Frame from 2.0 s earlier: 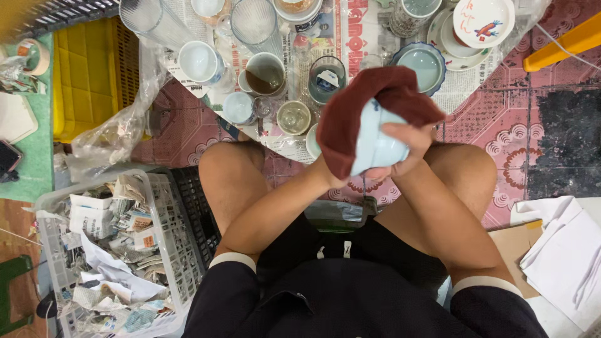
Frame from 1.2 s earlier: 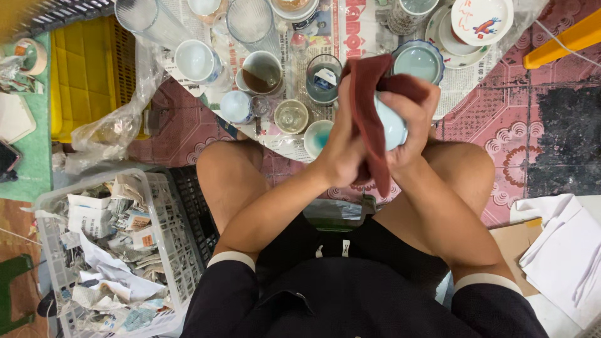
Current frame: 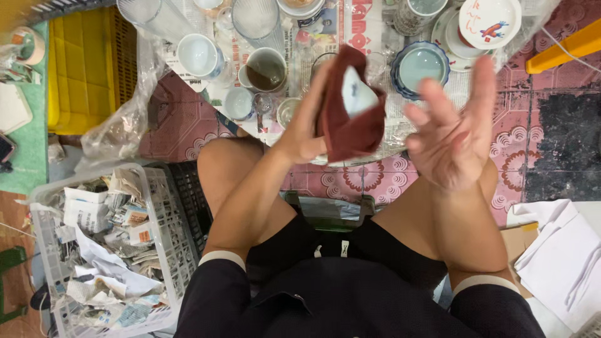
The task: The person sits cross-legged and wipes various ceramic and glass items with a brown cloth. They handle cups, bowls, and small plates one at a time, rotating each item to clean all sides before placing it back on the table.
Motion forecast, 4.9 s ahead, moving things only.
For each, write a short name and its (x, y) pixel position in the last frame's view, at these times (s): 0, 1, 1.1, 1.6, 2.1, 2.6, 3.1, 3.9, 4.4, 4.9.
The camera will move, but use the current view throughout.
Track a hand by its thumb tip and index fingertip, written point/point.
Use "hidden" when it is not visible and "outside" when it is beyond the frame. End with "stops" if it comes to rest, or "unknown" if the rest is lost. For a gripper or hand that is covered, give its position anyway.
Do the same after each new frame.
brown cloth: (346, 117) (319, 118) (313, 117) (321, 122) (331, 138) (344, 190) (345, 168) (346, 126) (317, 158) (317, 131)
pale blue scalloped bowl: (358, 94) (356, 137) (350, 135) (364, 100) (370, 126) (358, 144) (364, 136) (383, 130) (376, 127) (365, 142)
left hand: (327, 130)/(337, 58) (315, 124)/(330, 98) (313, 118)/(325, 97) (324, 111)/(337, 93) (345, 140)/(359, 104) (370, 168)/(374, 148) (358, 146)/(368, 126) (364, 131)/(344, 117) (363, 154)/(355, 130) (362, 146)/(358, 126)
right hand: (454, 109)/(472, 89) (400, 148)/(367, 87) (387, 143)/(356, 105) (391, 114)/(383, 81) (369, 158)/(381, 105) (361, 148)/(361, 115) (376, 154)/(378, 103) (404, 142)/(385, 103) (392, 145)/(389, 98) (378, 160)/(375, 113)

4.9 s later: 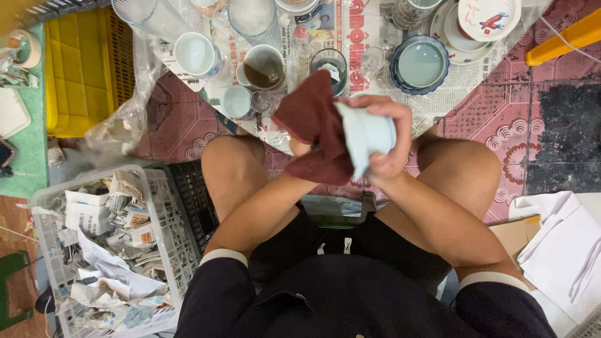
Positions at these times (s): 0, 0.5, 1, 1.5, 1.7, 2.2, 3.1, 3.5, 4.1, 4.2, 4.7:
brown cloth: (316, 127) (316, 160) (332, 159) (320, 165) (321, 168) (323, 166) (347, 134) (365, 125) (340, 101) (347, 107) (333, 250)
pale blue scalloped bowl: (366, 137) (360, 143) (361, 124) (362, 152) (359, 151) (362, 150) (385, 115) hidden hidden hidden hidden
left hand: (362, 141)/(358, 122) (361, 160)/(362, 146) (373, 143)/(376, 133) (365, 172)/(372, 148) (364, 175)/(374, 157) (365, 164)/(369, 141) (383, 153)/(381, 113) (370, 159)/(362, 101) (352, 158)/(345, 94) (349, 164)/(352, 93) (291, 245)/(366, 207)
right hand: (380, 156)/(375, 108) (363, 178)/(367, 128) (369, 110)/(357, 97) (376, 184)/(368, 139) (377, 159)/(361, 123) (376, 187)/(367, 138) (407, 113)/(374, 93) (360, 119)/(358, 97) (378, 110)/(381, 101) (403, 89)/(391, 98) (419, 182)/(357, 129)

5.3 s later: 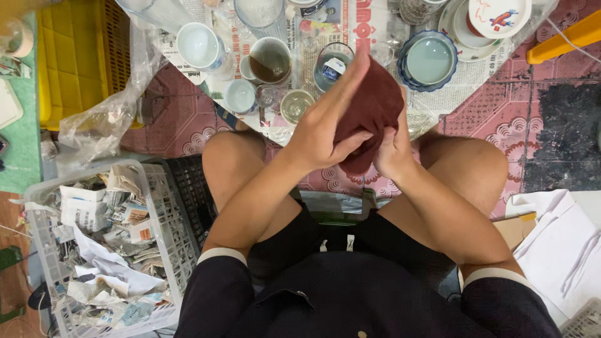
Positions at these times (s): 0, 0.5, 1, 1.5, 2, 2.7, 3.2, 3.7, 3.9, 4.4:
brown cloth: (372, 113) (358, 132) (378, 135) (358, 96) (371, 109) (355, 88) (333, 86) (328, 144) (320, 114) (318, 107)
pale blue scalloped bowl: hidden hidden hidden (353, 126) (398, 121) (374, 109) (386, 116) outside outside outside
left hand: (374, 133)/(362, 72) (336, 106)/(332, 106) (349, 133)/(362, 105) (323, 81)/(338, 72) (354, 138)/(366, 93) (332, 92)/(348, 94) (318, 75)/(329, 89) (325, 109)/(339, 115) (308, 89)/(329, 99) (306, 80)/(328, 88)
right hand: (387, 131)/(385, 84) (388, 143)/(365, 114) (415, 136)/(407, 116) (391, 120)/(374, 94) (430, 98)/(394, 72) (384, 116)/(383, 70) (395, 149)/(411, 81) (372, 1)/outside (367, 12)/(369, 5) outside

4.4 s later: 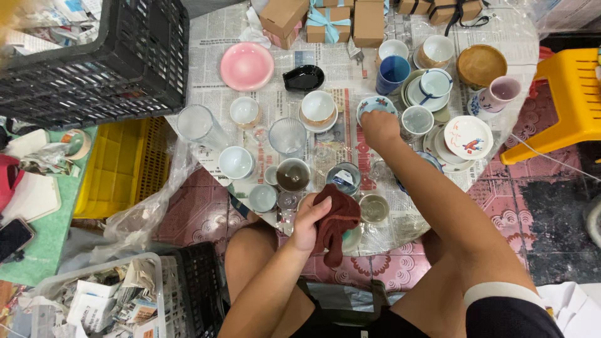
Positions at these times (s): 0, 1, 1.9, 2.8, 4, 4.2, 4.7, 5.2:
brown cloth: (335, 221) (334, 211) hidden (379, 254) (403, 253) (403, 244) (393, 237) (390, 255)
pale blue scalloped bowl: (377, 110) (384, 126) stops
orange glazed cup with white interior: (318, 108) (333, 102) (378, 266) (293, 220) (392, 225) (388, 221) (405, 208) (386, 224)
left hand: (324, 200)/(342, 205) (358, 243)/(348, 234) (394, 293)/(382, 234) (286, 265)/(319, 194) (403, 261)/(388, 214) (400, 264)/(388, 206) (384, 245)/(385, 227) (382, 266)/(389, 223)
right hand: (371, 128)/(369, 123) (324, 126)/(341, 78) (399, 320)/(390, 236) (405, 257)/(394, 249) (404, 262)/(396, 247) (412, 240)/(396, 222) (405, 254)/(396, 229) (393, 272)/(385, 244)

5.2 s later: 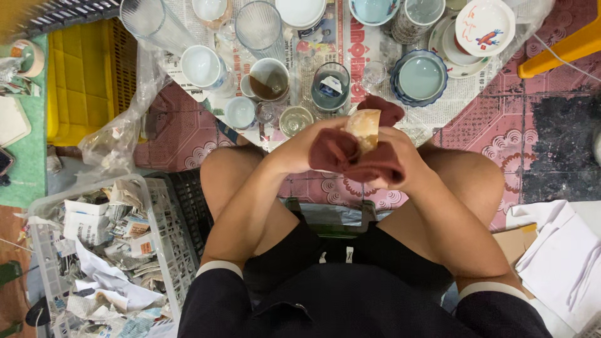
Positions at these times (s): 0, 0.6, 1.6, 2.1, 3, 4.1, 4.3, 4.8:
brown cloth: (362, 158) (383, 121) (451, 135) (424, 163) (352, 186) (386, 146) (418, 134) (346, 158)
orange glazed cup with white interior: (364, 129) (377, 98) (427, 113) (407, 134) (361, 151) (357, 137) (350, 124) hidden
left hand: (350, 168)/(364, 124) (355, 133)/(366, 104) (345, 126)/(348, 82) (367, 156)/(382, 126) (359, 171)/(366, 133) (370, 154)/(370, 113) (336, 131)/(355, 102) (354, 155)/(375, 130)
right hand: (362, 175)/(358, 147) (399, 131)/(383, 103) (418, 131)/(408, 106) (380, 163)/(380, 136) (345, 207)/(331, 182) (369, 152)/(373, 119) (375, 148)/(378, 112) (356, 186)/(358, 142)

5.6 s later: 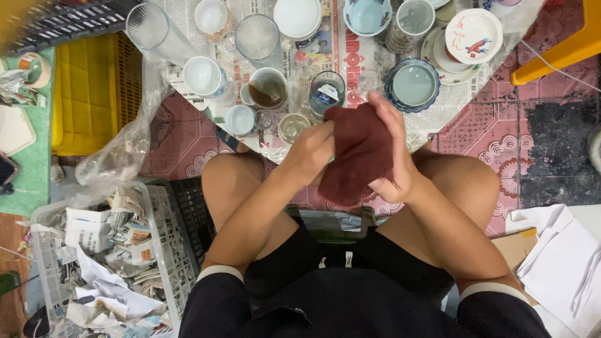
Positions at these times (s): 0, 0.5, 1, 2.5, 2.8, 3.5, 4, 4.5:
brown cloth: (357, 155) (345, 151) (368, 150) (401, 146) (380, 163) (389, 145) (366, 166) (384, 157)
orange glazed cup with white interior: hidden hidden hidden (374, 130) (370, 136) (362, 143) (361, 135) (361, 141)
left hand: (343, 153)/(345, 135) (361, 174)/(376, 143) (361, 171)/(361, 111) (364, 168)/(368, 113) (354, 157)/(370, 142) (375, 169)/(380, 111) (354, 146)/(364, 135) (357, 178)/(371, 113)
right hand: (373, 181)/(381, 105) (355, 186)/(377, 134) (371, 162)/(361, 153) (367, 157)/(367, 125) (357, 168)/(353, 137) (367, 163)/(362, 132) (350, 179)/(345, 154) (361, 165)/(353, 146)

